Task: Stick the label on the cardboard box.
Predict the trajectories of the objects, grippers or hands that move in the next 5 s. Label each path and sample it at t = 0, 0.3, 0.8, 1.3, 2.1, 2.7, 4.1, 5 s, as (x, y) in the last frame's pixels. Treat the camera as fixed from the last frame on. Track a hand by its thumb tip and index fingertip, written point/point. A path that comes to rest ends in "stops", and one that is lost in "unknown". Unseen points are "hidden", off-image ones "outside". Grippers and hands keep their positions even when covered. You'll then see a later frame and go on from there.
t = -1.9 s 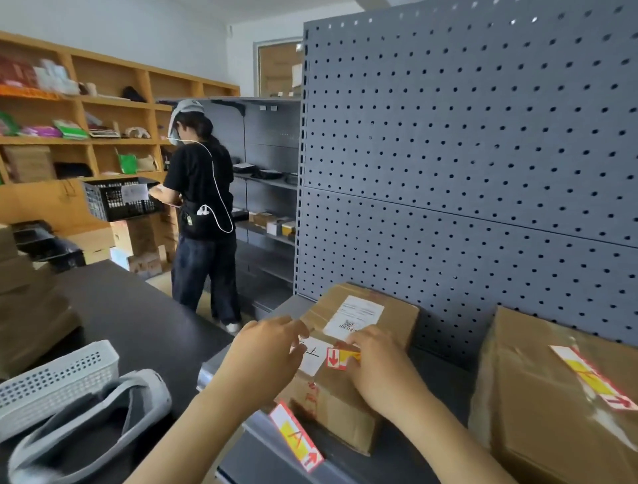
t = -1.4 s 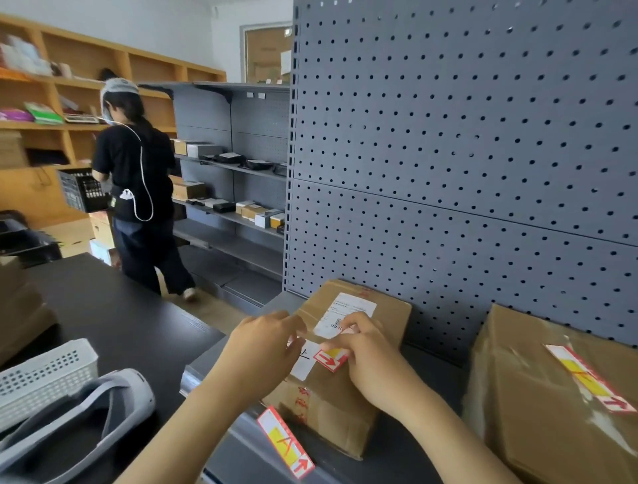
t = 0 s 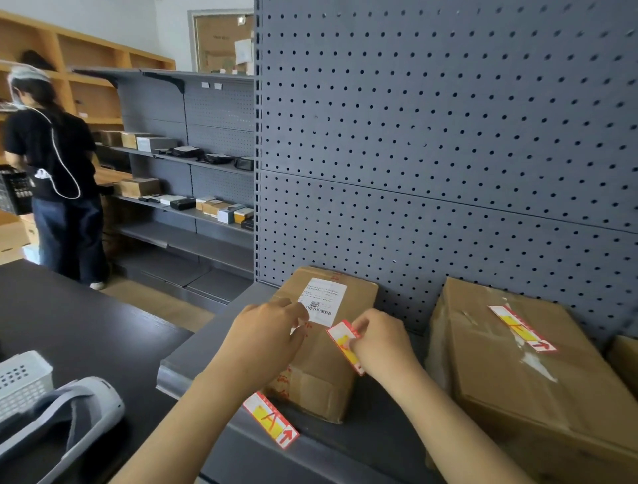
red and yellow label marked E: (346, 345) (369, 332) outside hidden hidden hidden outside outside
left hand: (308, 320)/(314, 312) (341, 318)/(346, 304) outside unknown
right hand: (347, 338)/(350, 330) (373, 325)/(369, 323) outside unknown

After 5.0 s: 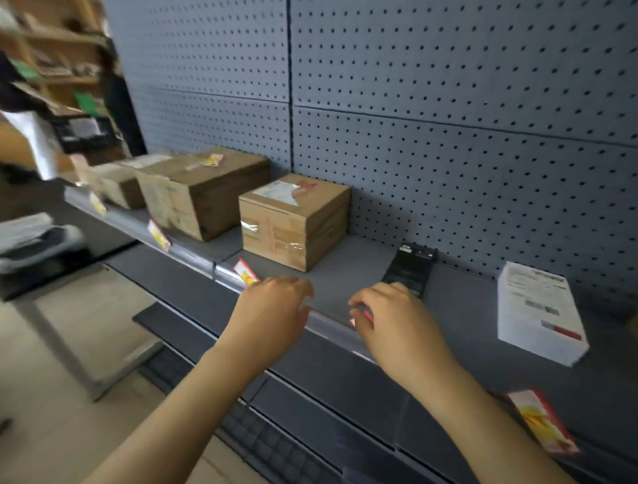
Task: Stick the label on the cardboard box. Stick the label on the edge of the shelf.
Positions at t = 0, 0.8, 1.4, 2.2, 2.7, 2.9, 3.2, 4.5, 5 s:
red and yellow label marked F: (212, 160) (212, 160) (205, 155) (220, 152) (233, 161) (248, 180) (301, 270) outside outside
left hand: (308, 299)/(315, 287) (156, 161)/(164, 156) (176, 140)/(181, 138) (202, 139)/(211, 136) (216, 149)/(226, 142) (235, 171)/(246, 166) (286, 256)/(310, 246) outside outside
right hand: (354, 305)/(350, 301) (192, 167)/(192, 170) (204, 146)/(210, 152) (225, 148)/(228, 149) (238, 160)/(239, 159) (254, 180)/(256, 180) (311, 275)/(316, 269) outside outside

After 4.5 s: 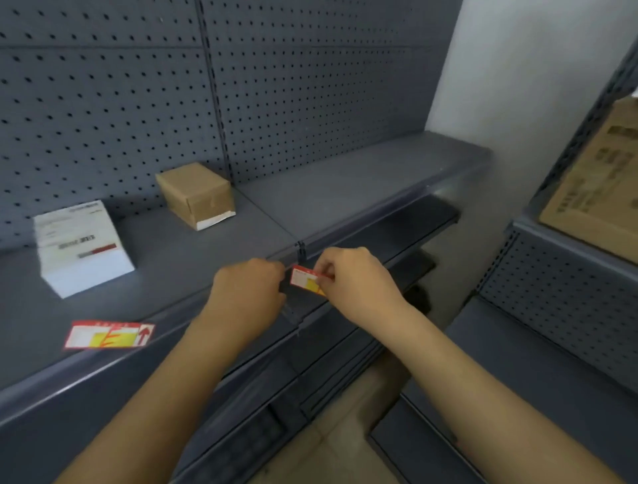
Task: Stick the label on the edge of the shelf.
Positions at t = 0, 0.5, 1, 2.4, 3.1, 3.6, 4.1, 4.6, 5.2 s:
red and yellow label marked F: (309, 280) (276, 255) (254, 244) (255, 277) (252, 281) (260, 276) stops
left hand: (282, 287)/(279, 275) (240, 275)/(242, 269) (242, 280)/(245, 273) (229, 274)/(241, 273) (230, 278)/(237, 273) (225, 287)/(229, 275) (90, 326)/(110, 300) (68, 334)/(91, 317) (67, 346)/(80, 340)
right hand: (323, 275)/(317, 273) (283, 248)/(282, 248) (263, 238)/(261, 236) (272, 260)/(268, 264) (269, 263)/(258, 265) (276, 243)/(267, 245) (203, 302)/(195, 305) (134, 330)/(138, 324) (141, 322)/(135, 326)

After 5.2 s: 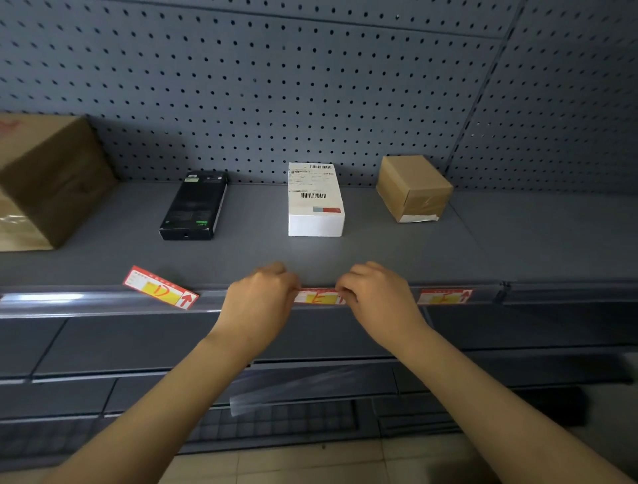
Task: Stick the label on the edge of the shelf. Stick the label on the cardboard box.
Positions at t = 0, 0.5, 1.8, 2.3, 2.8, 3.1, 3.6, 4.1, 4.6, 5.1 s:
red and yellow label marked D: (161, 287) (161, 287) (176, 292) (183, 302) (189, 303) (190, 303) (175, 303) (203, 303) stops
left hand: (295, 282)/(301, 280) (284, 295)/(297, 288) (125, 283)/(153, 263) (117, 300)/(152, 285) (118, 311)/(156, 289) (121, 310)/(157, 288) (110, 322)/(133, 297) outside outside outside
right hand: (345, 290)/(338, 290) (344, 292)/(335, 294) (181, 299)/(183, 293) (195, 305)/(186, 303) (196, 305)/(188, 303) (198, 308)/(188, 302) (170, 314)/(160, 304) outside outside outside

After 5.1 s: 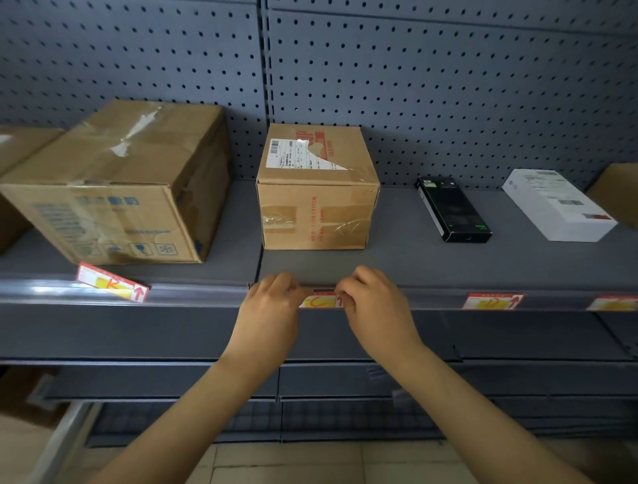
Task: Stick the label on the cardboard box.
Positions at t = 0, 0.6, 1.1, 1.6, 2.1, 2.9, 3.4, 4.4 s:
red and yellow label marked B: (113, 282) (113, 282) (113, 282) (131, 285) (138, 291) (150, 296) (185, 292) (185, 292)
left hand: (279, 320)/(306, 301) (276, 314)/(303, 289) (142, 320)/(165, 293) (58, 292)/(90, 260) (71, 286)/(91, 279) (60, 309)/(108, 280) outside/(25, 292) outside
right hand: (350, 296)/(341, 295) (336, 309)/(325, 294) (199, 308)/(188, 301) (121, 289)/(120, 282) (134, 286)/(125, 288) (144, 294)/(133, 290) (80, 304)/(54, 288) outside

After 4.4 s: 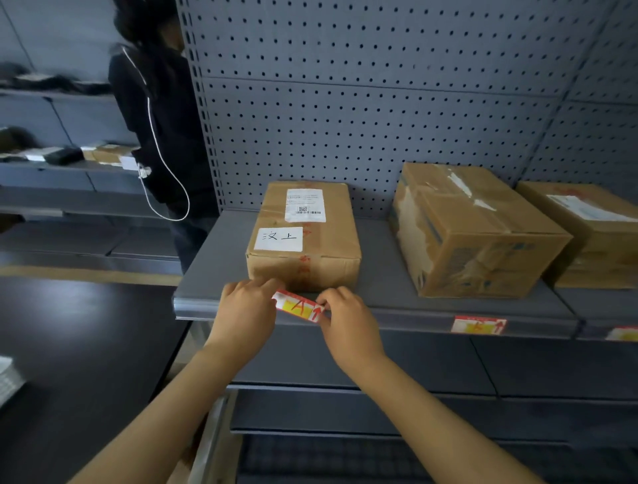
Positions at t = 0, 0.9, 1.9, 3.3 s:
red and yellow label marked A: (298, 305) (297, 314) (298, 315) (297, 322)
left hand: (268, 300)/(282, 288) (269, 308)/(284, 303) (265, 320)/(292, 303) (279, 339)/(283, 321)
right hand: (319, 310)/(317, 302) (319, 303)/(311, 304) (323, 322)/(313, 310) (342, 348)/(332, 319)

